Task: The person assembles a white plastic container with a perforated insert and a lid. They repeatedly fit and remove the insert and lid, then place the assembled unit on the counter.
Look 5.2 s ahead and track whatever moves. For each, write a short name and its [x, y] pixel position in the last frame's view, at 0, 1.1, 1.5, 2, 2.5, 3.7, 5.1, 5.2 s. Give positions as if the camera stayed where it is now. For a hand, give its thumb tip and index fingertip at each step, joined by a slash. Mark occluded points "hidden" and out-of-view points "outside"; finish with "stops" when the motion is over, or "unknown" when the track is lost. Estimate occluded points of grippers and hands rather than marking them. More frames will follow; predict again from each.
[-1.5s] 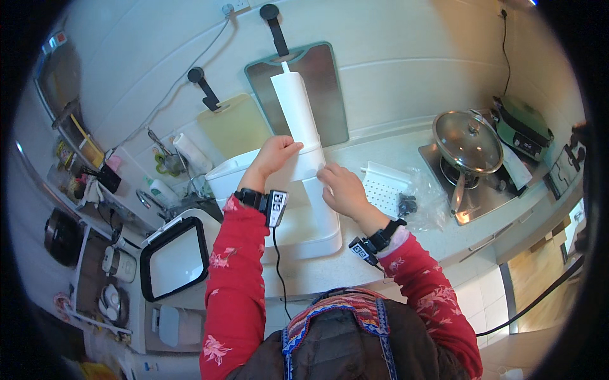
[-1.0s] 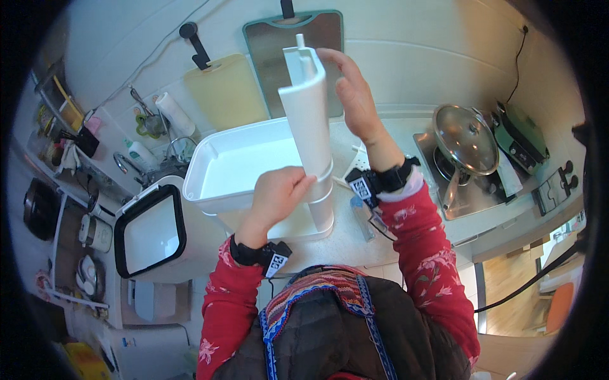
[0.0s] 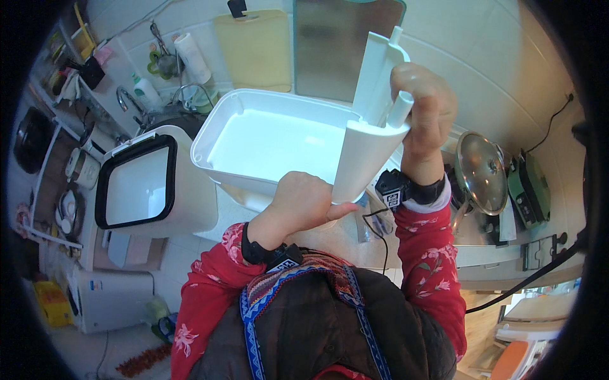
white plastic tiered storage rack: [276, 152] [285, 152] [288, 156] [284, 159] [289, 157] [289, 162] [297, 156] [298, 155]
white perforated side panel: [373, 122] [393, 132] [399, 144] [390, 151] [417, 135] [406, 141] [436, 74] [446, 84]
left hand: [352, 210]/[315, 202] [358, 201]/[331, 198] [355, 212]/[322, 206] [358, 213]/[331, 203] [356, 210]/[331, 204] [364, 143]/[351, 132] [299, 209]/[295, 195] [302, 209]/[287, 204]
right hand: [407, 95]/[402, 111] [385, 112]/[409, 115] [373, 90]/[375, 97] [391, 62]/[392, 86] [464, 106]/[444, 126] [377, 73]/[392, 99] [482, 87]/[466, 76] [488, 95]/[472, 88]

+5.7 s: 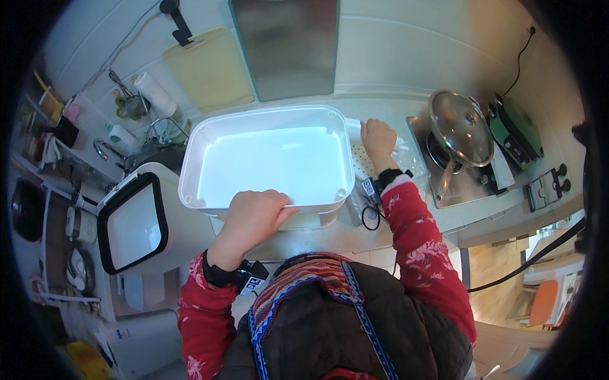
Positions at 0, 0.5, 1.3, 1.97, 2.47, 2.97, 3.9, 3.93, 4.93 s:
white plastic tiered storage rack: [268, 163] [271, 167] [287, 174] [278, 191] [277, 192] [282, 199] [276, 180] [275, 181] [295, 172]
left hand: [296, 210]/[280, 212] [264, 187]/[261, 180] [301, 128]/[299, 123] [311, 142]/[311, 147] [309, 141]/[309, 147] [323, 146]/[325, 152] [329, 242]/[327, 215] [331, 243]/[326, 220] [262, 85]/[246, 105]
right hand: [362, 122]/[369, 129] [335, 118]/[340, 112] [331, 128]/[332, 121] [320, 135]/[321, 141] [304, 158]/[298, 155] [299, 150]/[290, 161] [303, 157]/[294, 157] [302, 157]/[294, 157] [311, 174]/[303, 130]

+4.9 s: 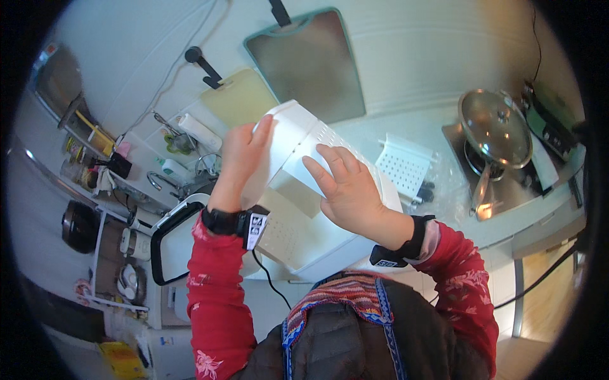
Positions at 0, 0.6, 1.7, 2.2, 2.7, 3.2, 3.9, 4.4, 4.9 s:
white plastic tiered storage rack: [309, 195] [308, 210] [306, 203] [301, 212] [306, 214] [308, 216] [312, 217] [272, 209] [293, 196]
left hand: [270, 120]/[264, 138] [327, 128]/[312, 139] [330, 142]/[317, 152] [322, 143]/[311, 152] [265, 175]/[259, 183] [258, 183]/[255, 192] [253, 167]/[251, 182] [220, 142]/[226, 148] [229, 136]/[230, 145]
right hand: [325, 195]/[309, 156] [321, 223]/[337, 211] [315, 227]/[328, 220] [318, 227]/[333, 220] [320, 216]/[334, 210] [266, 251]/[281, 252] [271, 261]/[288, 263] [278, 215]/[278, 213] [329, 162]/[329, 158]

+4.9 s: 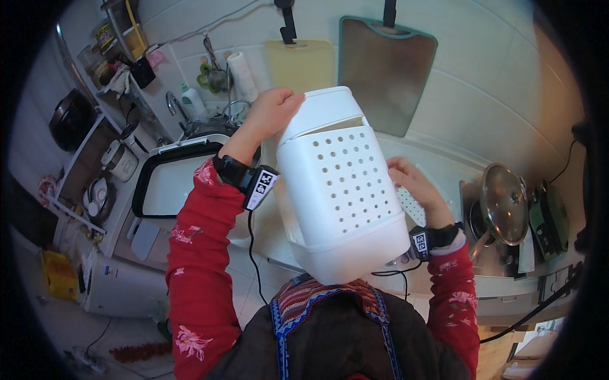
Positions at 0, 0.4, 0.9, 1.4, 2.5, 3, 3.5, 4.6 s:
white plastic tiered storage rack: [338, 185] [345, 196] [348, 199] [343, 195] [324, 204] [329, 199] [333, 203] [347, 214]
left hand: [303, 97]/[294, 106] [345, 99]/[331, 105] [352, 105]/[335, 116] [344, 108]/[330, 119] [365, 149]/[346, 153] [318, 143]/[305, 147] [295, 151]/[283, 156] [321, 145]/[302, 150]
right hand: [387, 170]/[382, 166] [343, 158]/[361, 138] [340, 165]/[360, 146] [367, 159]/[379, 147] [334, 236]/[347, 234] [355, 225]/[367, 223] [281, 213]/[290, 222] [291, 211]/[295, 221]

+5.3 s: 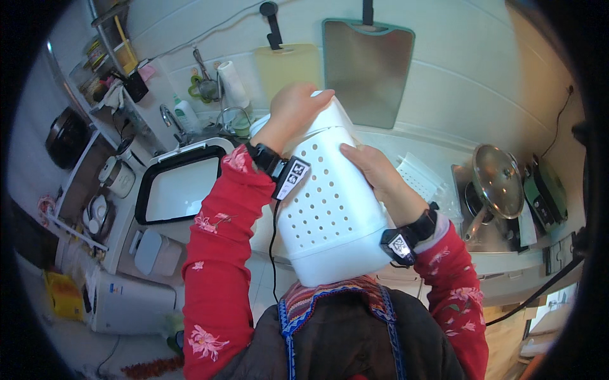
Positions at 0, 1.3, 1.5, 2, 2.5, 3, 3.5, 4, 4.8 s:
white plastic tiered storage rack: [324, 190] [320, 206] [325, 202] [342, 188] [338, 193] stops
left hand: [330, 96]/[315, 101] [340, 108]/[326, 101] [338, 104]/[322, 97] [306, 125]/[286, 127] [307, 160]/[291, 144] [307, 160]/[293, 145] [308, 161]/[292, 146] [299, 145]/[294, 150] [294, 143]/[279, 154]
right hand: [340, 151]/[331, 156] [336, 150]/[325, 171] [335, 149]/[325, 168] [312, 210]/[328, 210] [290, 225]/[304, 223] [294, 219]/[302, 224] [299, 223]/[309, 226] [275, 189]/[281, 189] [274, 198]/[273, 195]

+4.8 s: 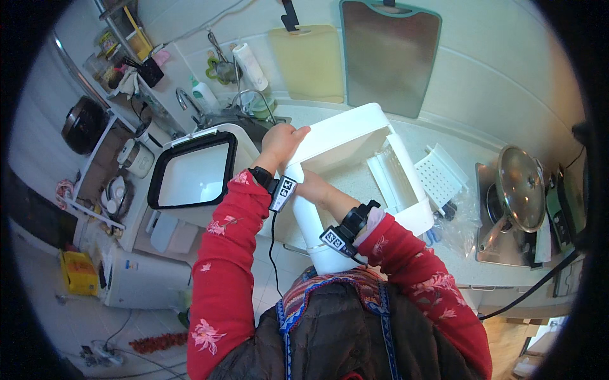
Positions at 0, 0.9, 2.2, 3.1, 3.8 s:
white plastic tiered storage rack: [352, 182] [344, 181] [341, 124] [337, 152] [366, 144]
left hand: [309, 129]/[294, 140] [291, 115]/[286, 128] [303, 107]/[290, 119] [257, 188]/[252, 194] [300, 85]/[320, 109]
right hand: [286, 187]/[286, 183] [288, 197]/[289, 189] [341, 199]/[334, 180] [391, 126]/[385, 122] [342, 185]/[347, 179]

